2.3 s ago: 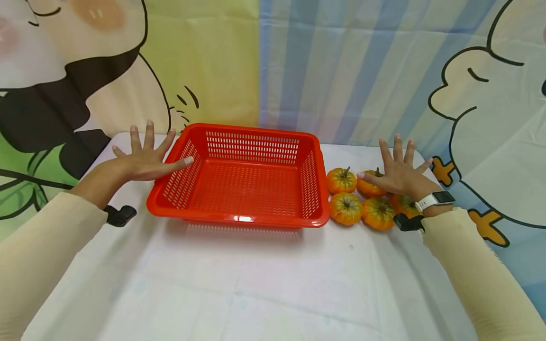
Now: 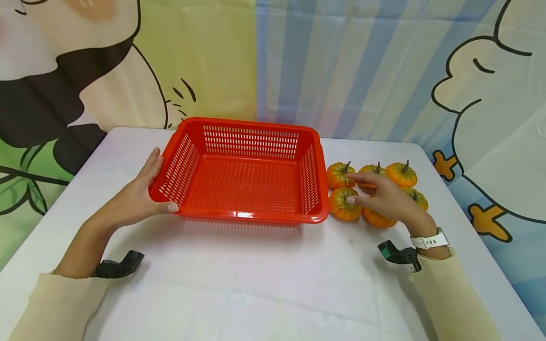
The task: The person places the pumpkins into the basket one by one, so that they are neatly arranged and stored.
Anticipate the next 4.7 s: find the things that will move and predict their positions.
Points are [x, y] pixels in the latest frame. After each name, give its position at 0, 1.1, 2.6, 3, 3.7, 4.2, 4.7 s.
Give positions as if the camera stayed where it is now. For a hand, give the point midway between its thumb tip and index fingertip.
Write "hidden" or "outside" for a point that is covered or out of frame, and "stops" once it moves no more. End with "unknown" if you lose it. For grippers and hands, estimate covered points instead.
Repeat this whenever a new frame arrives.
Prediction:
small orange pumpkin: [345, 205] [342, 206] [342, 187] [345, 184] [345, 162] [324, 151] [300, 146]
right hand: [346, 189] [342, 202] [344, 183] [347, 179] [348, 158] [327, 148] [302, 143]

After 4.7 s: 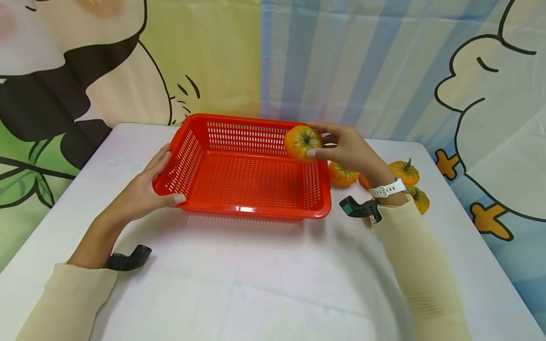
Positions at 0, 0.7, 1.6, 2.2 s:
small orange pumpkin: [303, 143] [282, 135] [243, 130] [227, 128]
right hand: [305, 140] [284, 129] [242, 123] [228, 122]

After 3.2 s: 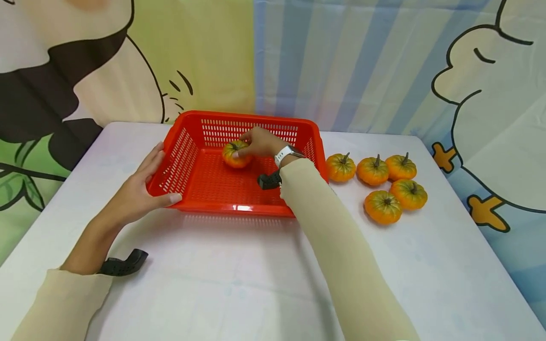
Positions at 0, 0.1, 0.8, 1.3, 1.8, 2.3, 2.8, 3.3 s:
small orange pumpkin: [237, 154] [237, 155] [228, 153] [220, 154] [210, 156] stops
right hand: [233, 148] [234, 149] [235, 148] [228, 150] [221, 152] [233, 145] [240, 144] [247, 137]

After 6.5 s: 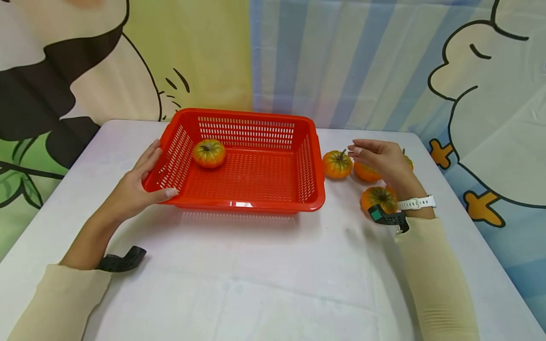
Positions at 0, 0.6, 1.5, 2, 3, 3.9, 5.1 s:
small orange pumpkin: [337, 165] [337, 165] [333, 166] [332, 164] [333, 156] [332, 141] [316, 128]
right hand: [352, 145] [349, 149] [335, 158] [333, 160] [339, 151] [343, 136] [329, 120]

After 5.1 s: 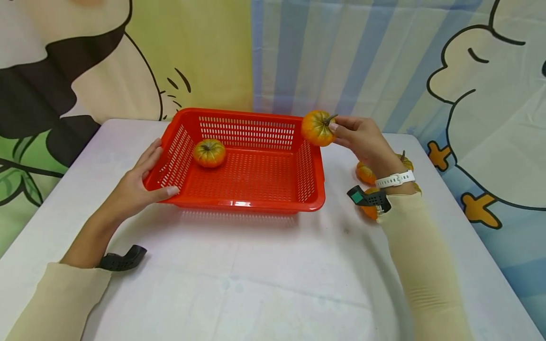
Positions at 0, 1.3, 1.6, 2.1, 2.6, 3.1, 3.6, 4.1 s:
small orange pumpkin: [318, 128] [277, 125] [267, 128] [256, 135] [244, 140] [245, 149] [248, 153] [249, 156]
right hand: [329, 121] [284, 118] [273, 120] [259, 127] [246, 132] [247, 141] [249, 146] [251, 149]

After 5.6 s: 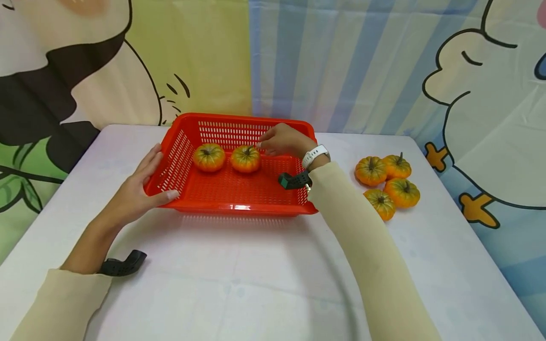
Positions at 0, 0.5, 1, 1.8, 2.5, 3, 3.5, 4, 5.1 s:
right hand: [255, 145] [261, 141] [270, 138] [291, 127] [317, 125] [333, 137] [345, 153] [371, 168] [404, 204]

